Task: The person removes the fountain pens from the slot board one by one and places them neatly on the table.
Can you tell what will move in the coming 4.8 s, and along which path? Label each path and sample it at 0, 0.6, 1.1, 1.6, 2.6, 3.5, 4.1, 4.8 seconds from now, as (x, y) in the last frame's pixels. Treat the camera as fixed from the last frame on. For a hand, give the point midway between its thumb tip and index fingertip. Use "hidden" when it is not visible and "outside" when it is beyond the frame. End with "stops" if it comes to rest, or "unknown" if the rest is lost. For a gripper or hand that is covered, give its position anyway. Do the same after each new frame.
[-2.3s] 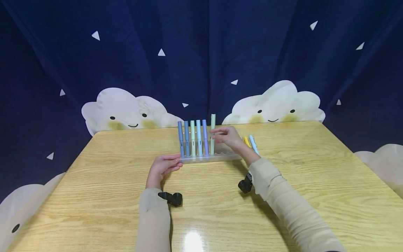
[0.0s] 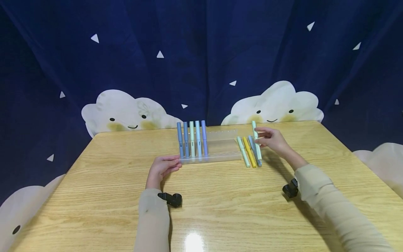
pale green fountain pen: (257, 140) (262, 146) (261, 150) stops
right hand: (256, 135) (262, 139) (261, 144) (260, 146) (258, 137) (237, 137) (221, 138) (206, 141)

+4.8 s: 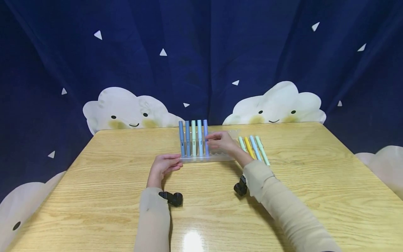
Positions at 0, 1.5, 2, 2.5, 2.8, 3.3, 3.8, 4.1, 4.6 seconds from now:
lavender fountain pen: (207, 138) (209, 134) (219, 135) (230, 137) (235, 137) (249, 137) (262, 139) (266, 142) (269, 148)
right hand: (208, 140) (209, 135) (219, 135) (229, 136) (234, 136) (249, 135) (262, 134) (266, 137) (268, 143)

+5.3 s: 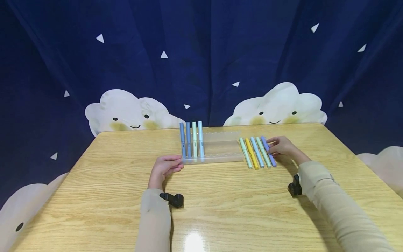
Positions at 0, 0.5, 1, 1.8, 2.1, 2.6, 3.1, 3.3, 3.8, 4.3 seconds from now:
right hand: (269, 147) (267, 142) (257, 137) (235, 140) (225, 141) (212, 141) (204, 141) (202, 141) stops

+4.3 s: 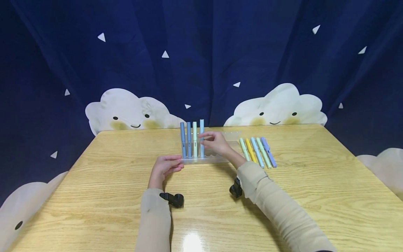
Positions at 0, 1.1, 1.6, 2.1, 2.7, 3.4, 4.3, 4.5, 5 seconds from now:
light blue fountain pen: (202, 139) (214, 138) (223, 139) (236, 140) (253, 140) (271, 141) (274, 148) stops
right hand: (202, 139) (213, 137) (223, 138) (235, 137) (251, 138) (270, 138) (272, 145) stops

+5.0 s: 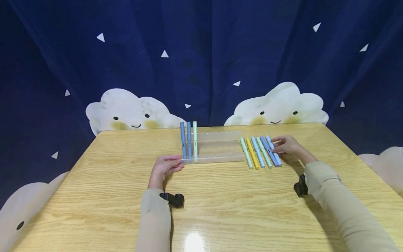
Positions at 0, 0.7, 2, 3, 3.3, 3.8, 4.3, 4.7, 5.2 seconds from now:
right hand: (271, 146) (274, 141) (244, 138) (217, 139) (209, 140) (198, 141) (195, 142) (194, 142) (197, 139)

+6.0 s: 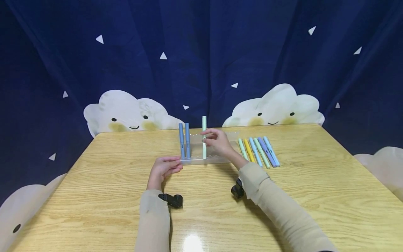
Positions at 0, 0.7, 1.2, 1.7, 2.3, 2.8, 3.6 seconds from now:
pale green fountain pen: (205, 137) (219, 137) (229, 139) (241, 139) (255, 139) (267, 140) (276, 146)
right hand: (204, 137) (218, 136) (228, 136) (239, 136) (254, 134) (266, 134) (274, 141)

